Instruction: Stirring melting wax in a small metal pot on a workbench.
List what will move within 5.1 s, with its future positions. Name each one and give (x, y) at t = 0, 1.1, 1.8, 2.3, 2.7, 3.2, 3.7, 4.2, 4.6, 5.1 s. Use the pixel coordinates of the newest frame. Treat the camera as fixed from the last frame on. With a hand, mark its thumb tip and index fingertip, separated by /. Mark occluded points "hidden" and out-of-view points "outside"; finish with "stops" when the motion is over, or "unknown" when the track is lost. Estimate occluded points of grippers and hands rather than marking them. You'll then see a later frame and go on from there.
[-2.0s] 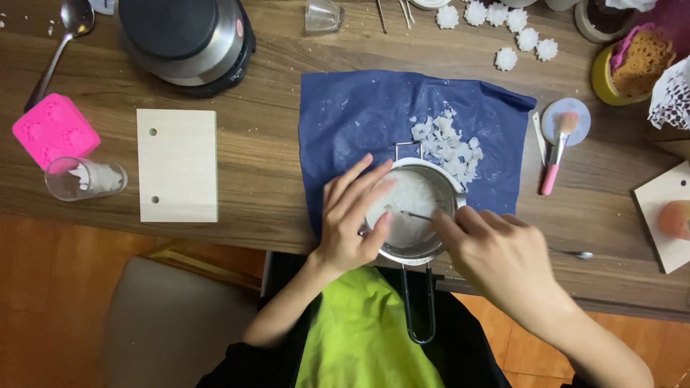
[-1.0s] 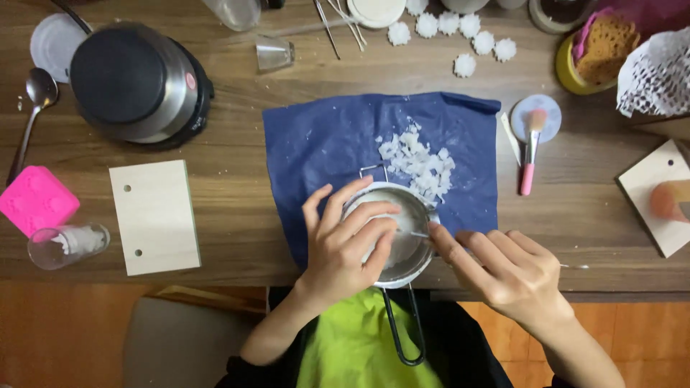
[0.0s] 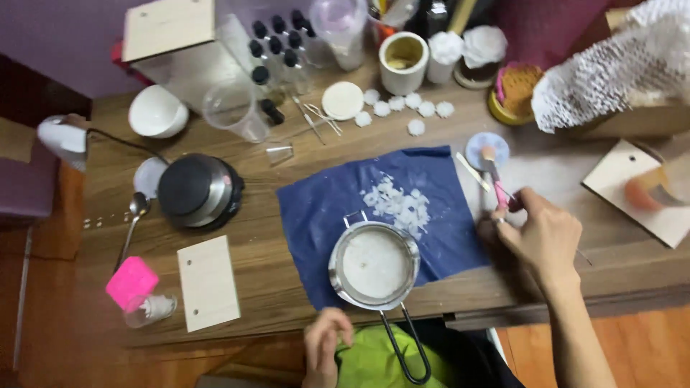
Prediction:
small metal pot with black handle: (374, 265) (314, 229) (327, 233) (323, 232) (326, 232) (319, 231) (319, 232) (325, 231) (327, 229) (324, 225)
thin metal spatula tool: (536, 218) (438, 293) (420, 267) (394, 299) (403, 287) (413, 270) (409, 284) (416, 274) (411, 265) (409, 264)
pink-handled makeup brush: (496, 181) (389, 249) (367, 238) (353, 257) (357, 263) (362, 247) (351, 270) (368, 250) (372, 241) (373, 232)
left hand: (331, 329)/(352, 331) (337, 279)/(338, 293) (346, 287)/(344, 285) (344, 286)/(341, 266) (343, 283)/(335, 257) (337, 284)/(335, 261) (335, 290)/(334, 272) (342, 286)/(339, 280) (344, 283)/(336, 274) (340, 283)/(334, 273)
right hand: (501, 212)/(518, 212) (413, 264)/(409, 254) (380, 255)/(376, 253) (368, 268)/(371, 257) (373, 270)/(370, 259) (379, 268)/(371, 258) (373, 282)/(364, 271) (382, 267)/(378, 256) (381, 255)/(374, 247) (378, 247)/(382, 239)

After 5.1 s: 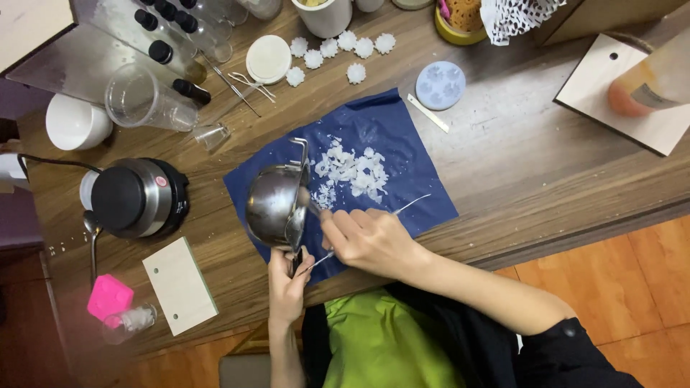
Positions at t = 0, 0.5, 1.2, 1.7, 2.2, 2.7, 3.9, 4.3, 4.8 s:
small metal pot with black handle: (278, 205) (280, 204) (261, 225) (271, 232) (274, 233) (261, 233) (265, 234) (277, 237) (285, 240)
thin metal spatula tool: (361, 235) (370, 218) (366, 218) (354, 241) (375, 207) (415, 214) (423, 227) (386, 246) (438, 209)
pink-handled makeup brush: (316, 208) (319, 210) (306, 224) (297, 257) (322, 209) (353, 220) (347, 227) (325, 227) (396, 170)
left hand: (309, 260)/(302, 251) (310, 257)/(302, 252) (299, 276)/(293, 275) (303, 282)/(298, 279) (302, 282)/(298, 283) (292, 281)/(289, 275) (295, 287)/(289, 284) (308, 288)/(302, 286) (311, 299)/(325, 279)
right hand: (323, 224)/(329, 213) (331, 214)/(334, 210) (324, 223)/(322, 218) (308, 242)/(306, 239) (337, 211)/(336, 207) (366, 236)/(378, 228) (395, 240)/(362, 208) (349, 246)/(325, 235) (417, 187)/(399, 177)

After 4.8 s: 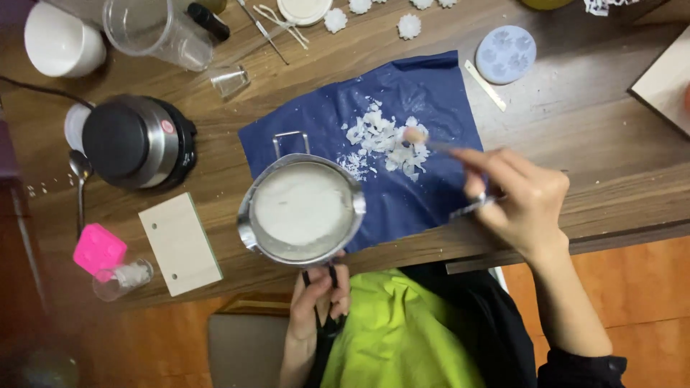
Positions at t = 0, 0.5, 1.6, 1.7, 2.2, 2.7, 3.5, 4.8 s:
small metal pot with black handle: (302, 210) (379, 225) (356, 216) stops
thin metal spatula tool: (496, 199) (510, 180) (374, 251) (371, 248) (367, 248) (361, 246) (359, 247) (403, 259)
left hand: (330, 278)/(346, 257) (388, 296)/(407, 281) (361, 267)/(362, 245) (362, 265)/(363, 245) (361, 249)/(362, 237) (361, 247)/(359, 239) (359, 243)/(357, 235) (360, 261)/(355, 252)
right hand: (475, 171)/(455, 157) (468, 193)/(471, 155) (381, 258)/(390, 252) (378, 255)/(389, 252) (374, 249)/(385, 255) (365, 243)/(382, 265) (364, 241)/(381, 268) (418, 244)/(394, 238)

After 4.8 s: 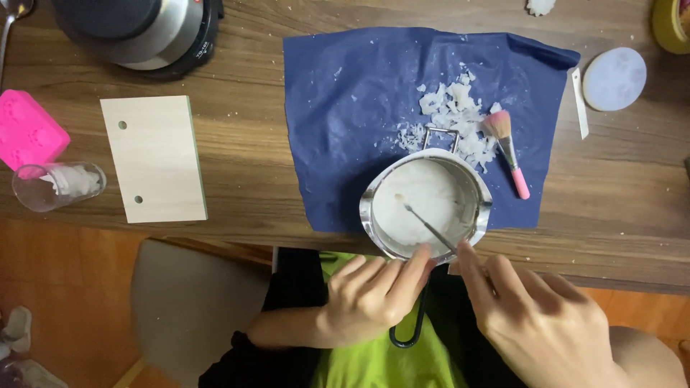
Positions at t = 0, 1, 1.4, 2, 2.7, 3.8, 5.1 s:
thin metal spatula tool: (474, 269) (434, 234) (433, 233) (458, 249) (473, 240) (503, 277) (462, 253)
left hand: (431, 260)/(427, 248) (425, 237)/(418, 219) (424, 231)/(419, 217) (431, 225)/(420, 240) (377, 189)/(402, 169) (440, 212)/(418, 220) (438, 246)/(438, 225)
right hand: (499, 259)/(467, 243) (434, 249)/(423, 223) (438, 245)/(428, 229) (474, 246)/(447, 226) (474, 243)/(460, 221) (521, 276)/(517, 270) (480, 262)/(466, 236)

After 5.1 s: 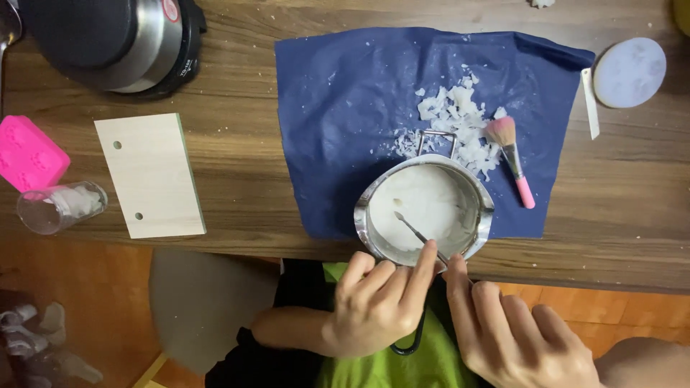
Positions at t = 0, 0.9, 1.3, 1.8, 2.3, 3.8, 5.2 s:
small metal pot with black handle: (424, 213) (417, 207) (419, 209) (424, 210) (433, 217) (444, 217) (443, 218)
thin metal spatula tool: (458, 272) (425, 248) (423, 246) (423, 252) (522, 201) (442, 236) (460, 257)
left hand: (433, 263)/(433, 241) (436, 255)/(425, 231) (435, 257)/(434, 237) (442, 254)/(415, 229) (427, 245)/(405, 244) (430, 217)/(433, 224) (409, 171)/(434, 137)
right hand: (477, 282)/(463, 253) (434, 255)/(439, 246) (428, 240)/(423, 232) (436, 253)/(437, 265) (527, 206)/(516, 214) (464, 254)/(450, 291) (468, 243)/(467, 287)

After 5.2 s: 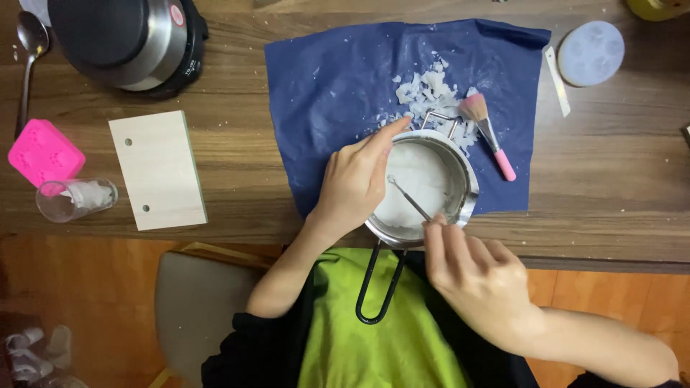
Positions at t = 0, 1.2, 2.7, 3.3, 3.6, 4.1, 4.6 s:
thin metal spatula tool: (437, 226) (464, 219) (491, 204) (448, 210) (415, 192) (430, 193) (404, 182)
left hand: (384, 150)/(404, 117) (385, 146)/(408, 125) (397, 107)/(396, 62) (368, 170)/(383, 134) (361, 171)/(382, 134) stops
right hand: (443, 213)/(445, 255) (465, 219)/(469, 223) (486, 206)/(510, 213) (466, 224)/(458, 230) (429, 210)/(426, 229) (461, 200)/(459, 224) (425, 201)/(421, 232)

